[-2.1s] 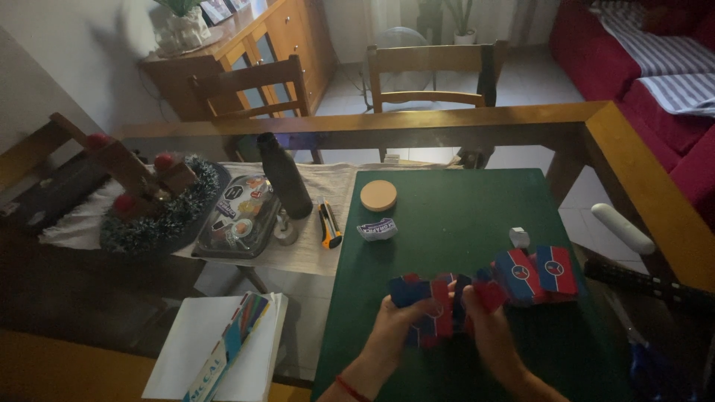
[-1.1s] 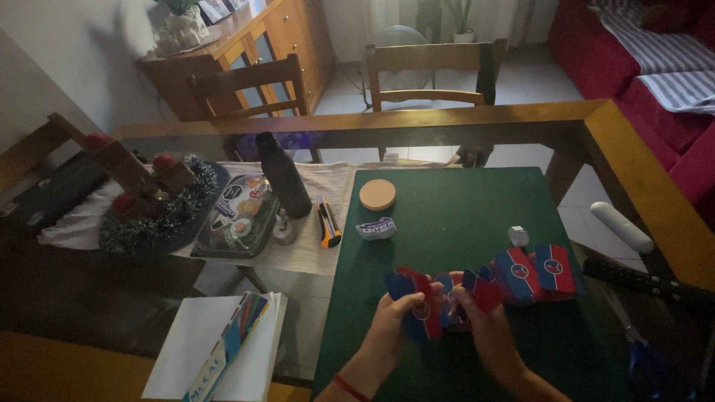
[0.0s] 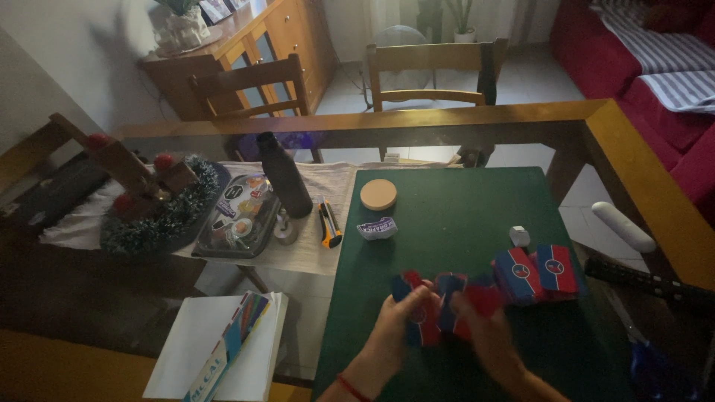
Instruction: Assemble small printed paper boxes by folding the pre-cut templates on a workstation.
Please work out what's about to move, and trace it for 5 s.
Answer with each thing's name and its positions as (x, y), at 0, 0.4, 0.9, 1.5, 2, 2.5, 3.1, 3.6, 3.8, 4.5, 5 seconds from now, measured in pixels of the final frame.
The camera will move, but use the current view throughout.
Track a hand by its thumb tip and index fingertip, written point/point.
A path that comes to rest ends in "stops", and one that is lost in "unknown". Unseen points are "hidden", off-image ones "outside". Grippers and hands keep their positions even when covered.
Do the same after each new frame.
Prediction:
hand-sized stack of red and blue cards: (418, 308) (417, 305) (420, 309) (414, 307) (422, 311) (453, 328) (438, 306) (443, 292) (474, 306) (472, 309) (441, 294)
small packet of red and blue cards: (471, 304) (478, 296) (473, 303) (472, 298) (481, 316) (473, 361) (523, 376) (530, 334) (502, 301) (499, 304) (494, 314)
left hand: (424, 289)/(425, 293) (425, 292)/(428, 285) (430, 293)/(409, 295) (424, 290)/(428, 290) (436, 301)/(436, 295) (477, 347)/(468, 322) (456, 308)/(459, 309) (463, 301)/(457, 294) (497, 343)/(472, 296) (470, 312)/(461, 297) (468, 306)/(459, 295)
right hand: (460, 295)/(454, 304) (464, 291)/(454, 281) (459, 297)/(448, 297) (463, 294)/(448, 299) (467, 321)/(451, 320) (455, 380)/(441, 357) (521, 385)/(525, 376) (531, 334)/(525, 303) (498, 288)/(498, 264) (495, 313)/(489, 320) (486, 311)/(483, 298)

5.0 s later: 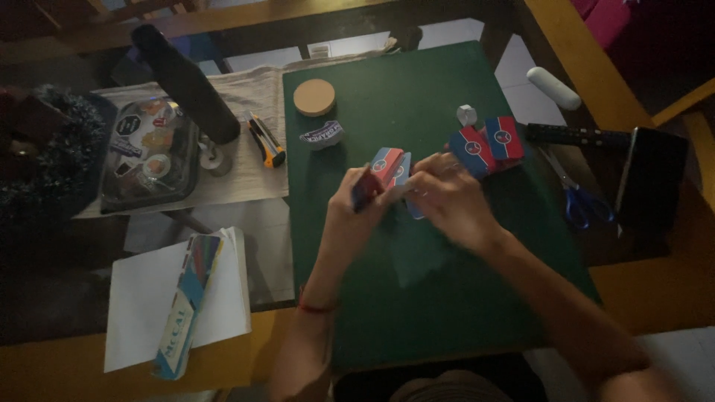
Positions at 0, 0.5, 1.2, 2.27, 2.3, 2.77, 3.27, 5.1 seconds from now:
hand-sized stack of red and blue cards: (365, 190) (359, 194) (350, 189) (343, 186) (341, 185) (340, 191) (349, 192) (346, 198)
red and blue card: (388, 166) (388, 166) (380, 154) (385, 142) (392, 139) (405, 177) stops
left hand: (392, 195)/(383, 187) (364, 175)/(381, 172) (360, 177)/(366, 179) (357, 175)/(363, 181) (355, 173)/(361, 181) (356, 183)/(362, 191) (365, 185)/(371, 196) (360, 194)/(366, 199)
right hand: (410, 197)/(407, 185) (399, 173)/(393, 159) (385, 132)/(380, 128) (382, 124)/(373, 124) (385, 116)/(376, 118) (542, 140)/(550, 124) (606, 174)/(708, 155) unknown

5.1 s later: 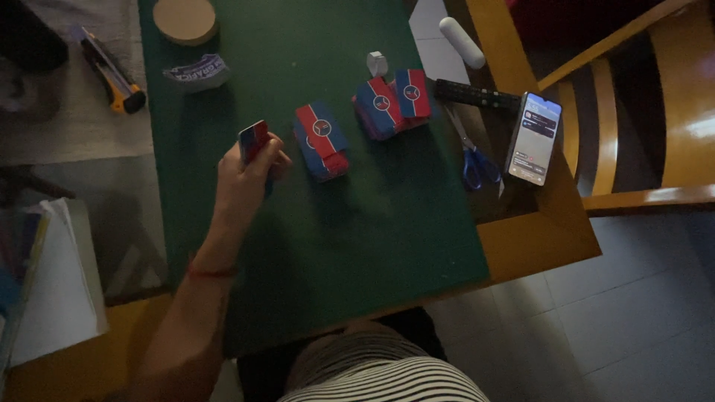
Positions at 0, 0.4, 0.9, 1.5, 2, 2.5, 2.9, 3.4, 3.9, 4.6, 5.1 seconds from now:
hand-sized stack of red and blue cards: (255, 147) (253, 146) (255, 147) (262, 163) (299, 195) (309, 165) (318, 178) (307, 167) (324, 169) (323, 169) (301, 164)
left hand: (271, 143)/(279, 149) (272, 143)/(279, 149) (274, 143)/(280, 148) (273, 134)/(289, 141) (314, 172)/(327, 167) (314, 167)/(332, 153) (327, 183)/(337, 172) (315, 167)/(328, 160) (325, 174)/(333, 156) (325, 176)/(336, 160) (305, 160)/(316, 153)

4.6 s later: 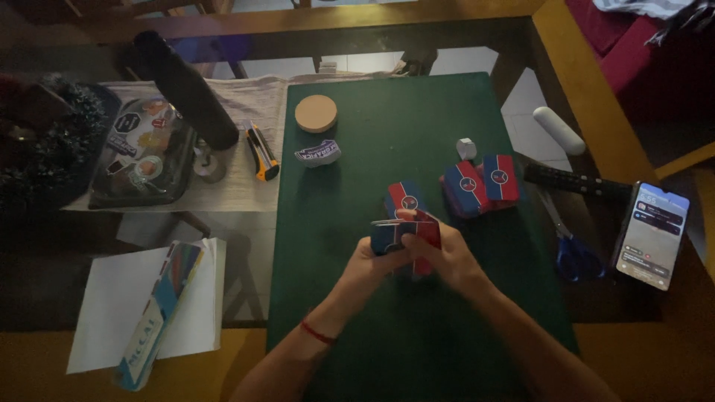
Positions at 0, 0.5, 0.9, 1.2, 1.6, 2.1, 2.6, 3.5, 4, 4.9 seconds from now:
hand-sized stack of red and blue cards: (404, 242) (385, 235) (397, 242) (401, 241) (384, 239) (396, 241) (399, 242) (401, 246) (379, 240) (391, 245)
left hand: (405, 250)/(417, 236) (389, 232)/(399, 226) (400, 250)/(410, 234) (400, 253)/(407, 242) (388, 233)/(398, 225) (400, 247)/(410, 234) (396, 242)/(409, 235) (403, 248)/(413, 240) (387, 234)/(402, 229) (395, 241)/(408, 232)
right hand: (406, 235)/(398, 219) (449, 203)/(439, 189) (405, 234)/(394, 227) (411, 228)/(398, 232) (459, 198)/(442, 190) (411, 227)/(406, 227) (419, 222)/(407, 232) (413, 231)/(399, 242) (453, 203)/(443, 191) (418, 222)/(411, 237)

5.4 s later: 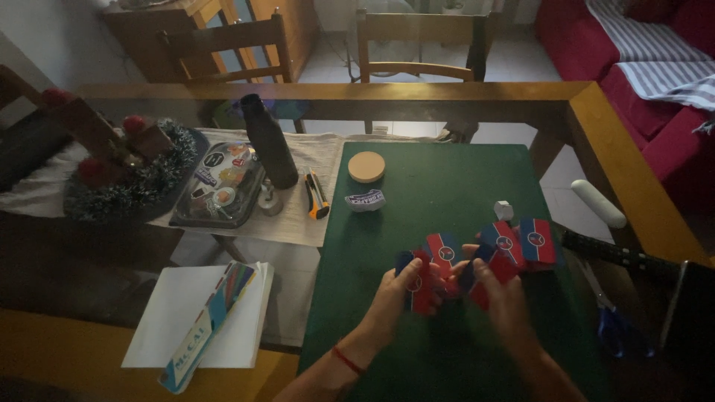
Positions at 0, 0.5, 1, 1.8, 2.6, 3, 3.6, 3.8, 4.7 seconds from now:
hand-sized stack of red and blue cards: (414, 281) (425, 285) (431, 286) (433, 287) (403, 271) (404, 267) (409, 266) (423, 280) (410, 274)
left hand: (417, 261)/(437, 274) (430, 275)/(440, 277) (434, 280)/(443, 273) (430, 280)/(443, 263) (414, 264)/(420, 266) (416, 260)/(420, 261) (421, 259)/(425, 261) (434, 278)/(444, 279) (417, 267)/(426, 261)
right hand: (479, 259)/(469, 250) (466, 266)/(450, 264) (436, 290)/(430, 276) (443, 290)/(432, 266) (433, 298)/(429, 298) (438, 296)/(436, 295) (467, 309)/(478, 290) (451, 318)/(463, 292) (459, 262)/(440, 264)

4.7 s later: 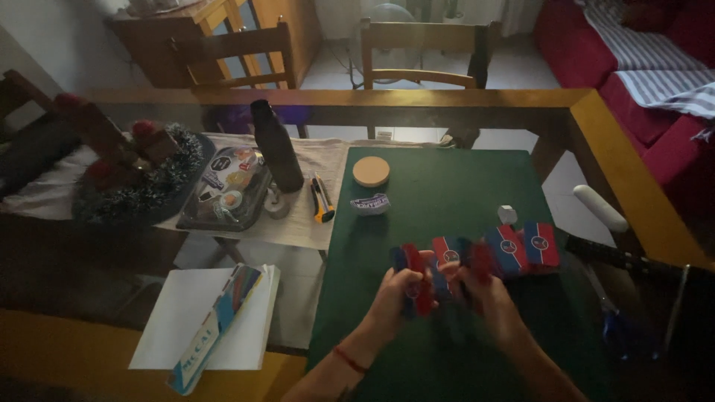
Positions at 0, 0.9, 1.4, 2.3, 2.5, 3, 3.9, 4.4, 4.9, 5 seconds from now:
hand-sized stack of red and blue cards: (413, 280) (403, 279) (418, 287) (430, 287) (428, 284) (415, 279) (426, 280) (424, 281) (412, 286) (407, 279)
left hand: (420, 273)/(429, 267) (410, 263)/(423, 254) (419, 272)/(435, 282) (436, 292)/(441, 280) (432, 280)/(432, 272) (424, 273)/(431, 268) (425, 275)/(427, 269) (433, 279)/(440, 272) (420, 269)/(434, 269) (413, 263)/(425, 265)
right hand: (462, 268)/(442, 270) (454, 268)/(441, 281) (417, 319)/(438, 253) (431, 297)/(419, 288) (432, 301)/(422, 291) (469, 262)/(461, 258) (446, 280)/(435, 282) (448, 272)/(438, 272) (457, 266)/(437, 272) (464, 262)/(449, 264)

